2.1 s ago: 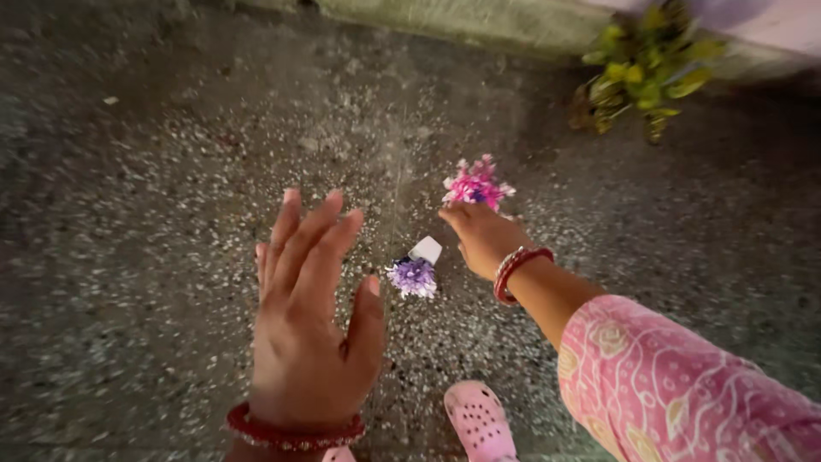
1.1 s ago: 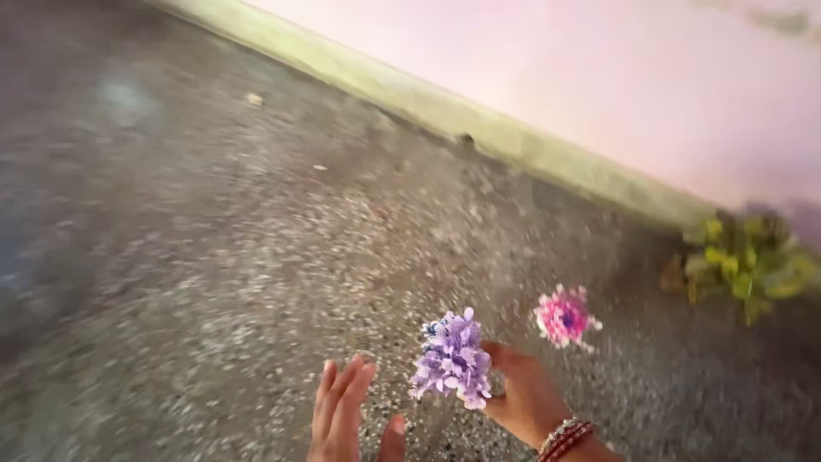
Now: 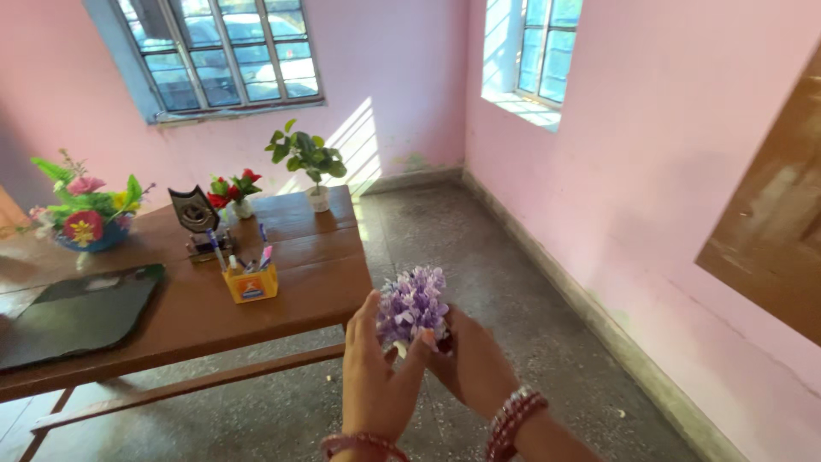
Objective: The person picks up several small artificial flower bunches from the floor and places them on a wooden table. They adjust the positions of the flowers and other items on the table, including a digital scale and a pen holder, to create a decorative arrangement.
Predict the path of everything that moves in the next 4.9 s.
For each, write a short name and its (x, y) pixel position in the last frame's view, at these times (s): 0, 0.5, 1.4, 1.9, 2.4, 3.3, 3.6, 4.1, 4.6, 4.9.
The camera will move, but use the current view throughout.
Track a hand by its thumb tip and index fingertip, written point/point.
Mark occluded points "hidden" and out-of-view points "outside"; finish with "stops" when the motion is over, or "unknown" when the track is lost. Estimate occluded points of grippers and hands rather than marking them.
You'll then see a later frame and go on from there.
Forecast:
purple flowers in small white pot: (412, 308) (335, 222) (309, 198) (314, 218) (316, 228) stops
left hand: (430, 332)/(373, 287) (348, 242)/(311, 217) (315, 214)/(302, 201) (321, 230)/(313, 224) (314, 237)/(311, 233) (314, 193)/(300, 186) (309, 195)/(294, 190) (307, 204)/(293, 199) (304, 214)/(292, 215) (307, 225)/(302, 232)
right hand: (416, 344)/(423, 325) (336, 250)/(340, 239) (315, 209)/(314, 207) (320, 227)/(316, 227) (327, 234)/(319, 230) (329, 200)/(328, 192) (325, 198)/(324, 198) (324, 198)/(323, 198) (323, 208)/(326, 217) (317, 218)/(319, 225)

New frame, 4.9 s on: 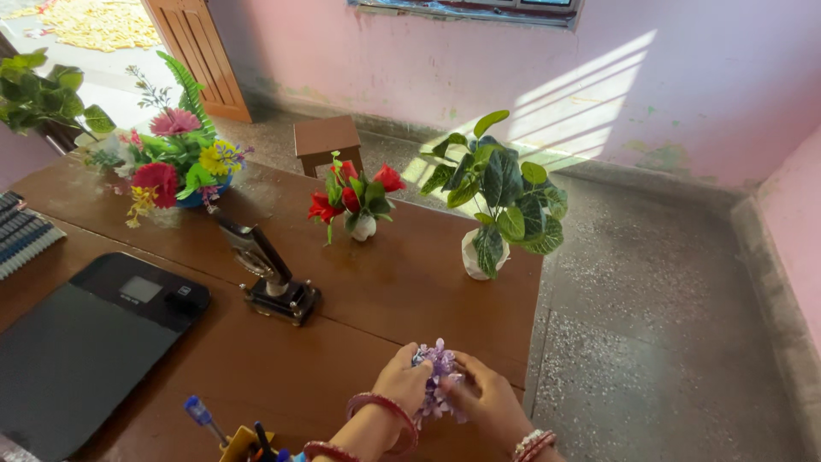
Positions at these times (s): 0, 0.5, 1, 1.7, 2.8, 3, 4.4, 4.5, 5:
left hand: (427, 363)/(417, 350) (444, 361)/(443, 347) (446, 359)/(436, 340) (444, 350)/(418, 315) outside outside unknown
right hand: (450, 378)/(452, 358) (440, 393)/(451, 358) (443, 384)/(457, 355) (454, 361)/(480, 315) outside outside unknown

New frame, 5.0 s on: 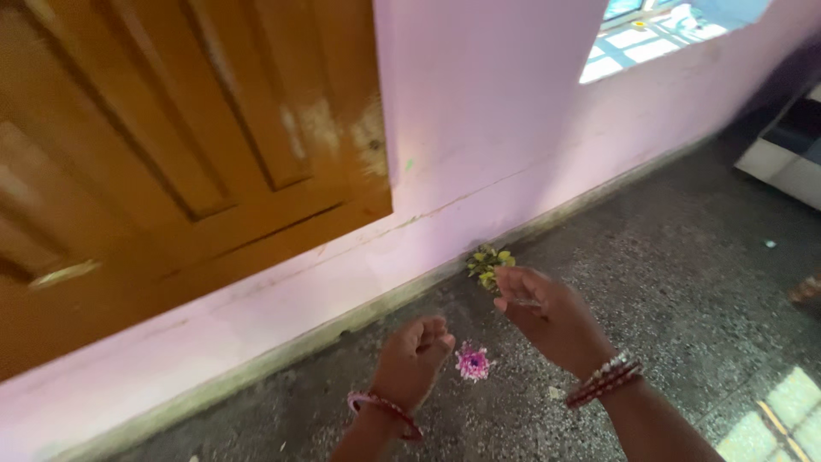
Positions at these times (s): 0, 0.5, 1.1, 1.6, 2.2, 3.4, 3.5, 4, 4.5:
pink flowers in small white pot: (472, 363) (472, 363) (472, 363) (466, 340) (455, 310) hidden hidden hidden hidden
left hand: (449, 337)/(441, 321) (467, 289)/(458, 282) (472, 305)/(463, 305) (460, 346)/(449, 341) (455, 356)/(414, 347) unknown
right hand: (500, 303)/(501, 276) (516, 277)/(520, 263) (491, 319)/(490, 316) (478, 330)/(475, 328) (484, 294)/(478, 289) unknown

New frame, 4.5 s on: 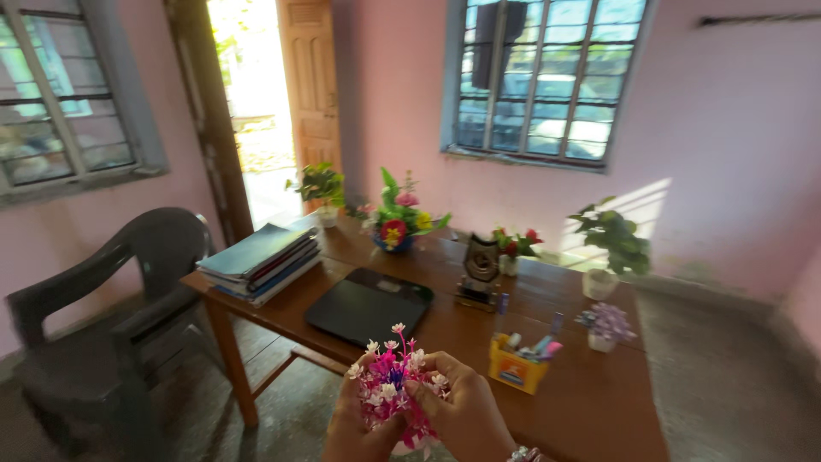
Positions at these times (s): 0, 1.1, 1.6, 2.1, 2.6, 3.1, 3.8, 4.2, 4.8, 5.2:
pink flowers in small white pot: (395, 388) (367, 260) (385, 252) (435, 273) (446, 282) (405, 265) (340, 225) (343, 241) (346, 220) (399, 225)
left hand: (401, 411)/(375, 352) (359, 250)/(354, 228) (380, 242)/(373, 221) (422, 262)/(418, 244) (434, 272)/(433, 256) (397, 246)/(394, 235) (329, 213)/(335, 204) (328, 228)/(336, 220) (332, 209)/(340, 201) (377, 207)/(389, 200)
right hand: (411, 384)/(412, 376) (366, 232)/(368, 234) (388, 223)/(391, 227) (435, 247)/(434, 250) (446, 258)/(446, 261) (403, 245)/(406, 247) (337, 212)/(339, 212) (341, 228)/(344, 230) (344, 208)/(347, 210) (398, 209)/(401, 211)

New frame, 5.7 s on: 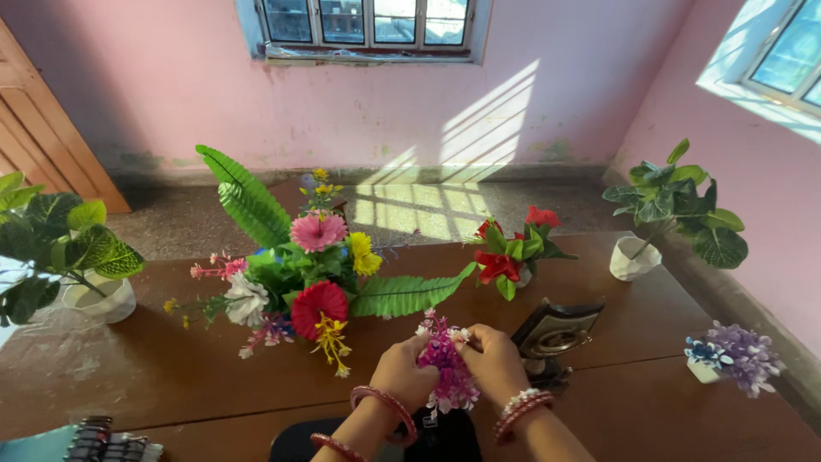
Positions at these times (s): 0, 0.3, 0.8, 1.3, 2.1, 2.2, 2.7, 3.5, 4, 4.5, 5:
purple flowers in small white pot: (732, 357) (732, 357) (732, 357) (732, 357) (732, 357) (732, 357) (732, 357) (734, 360) (671, 347) (613, 351) (589, 344)
pink flowers in small white pot: (444, 364) (449, 354) (454, 341) (447, 347) (446, 343) (447, 344) (467, 345) stops
black and gold shield trophy: (552, 341) (552, 341) (552, 341) (552, 341) (519, 332) (519, 329) (512, 328) (544, 329) stops
left hand: (431, 367)/(430, 332) (439, 359)/(433, 326) (439, 377)/(421, 331) (450, 401)/(427, 350) (468, 387)/(434, 349) (468, 387)/(436, 352) (464, 364)/(420, 317) (713, 343)/(709, 291) (668, 321)/(663, 275) (601, 308)/(599, 275) (530, 312)/(527, 285)
right hand: (455, 342)/(457, 342) (461, 337)/(463, 337) (479, 365)/(490, 335) (523, 397)/(565, 375) (504, 379)/(540, 347) (503, 377)/(539, 344) (490, 385)/(537, 347) (726, 342)/(752, 317) (678, 331)/(678, 325) (606, 330)/(606, 326) (581, 323)/(579, 319)

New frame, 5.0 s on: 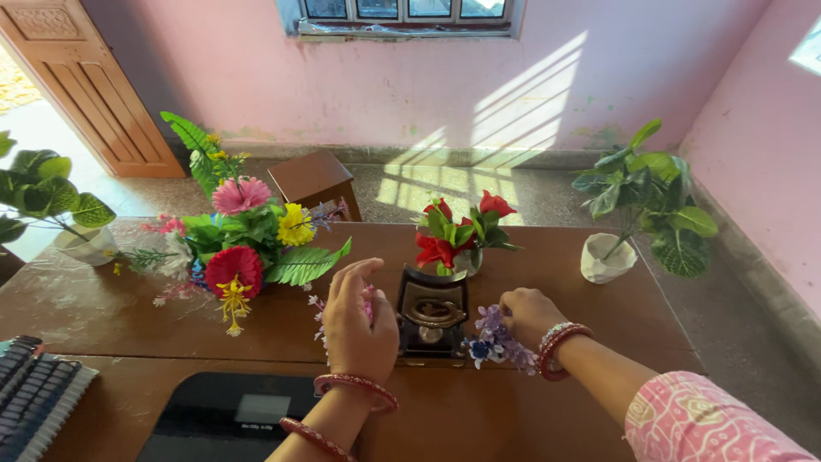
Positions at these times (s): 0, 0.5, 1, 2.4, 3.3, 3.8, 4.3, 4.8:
pink flowers in small white pot: (344, 316) (361, 318) (357, 317) (351, 332) stops
left hand: (377, 293)/(379, 265) (364, 341)/(361, 311) (365, 351)/(349, 314) (267, 373)/(263, 331) outside outside outside unknown
right hand: (502, 318)/(505, 314) (505, 323)/(503, 316) (509, 337)/(492, 304) (507, 403)/(526, 402) outside outside outside unknown

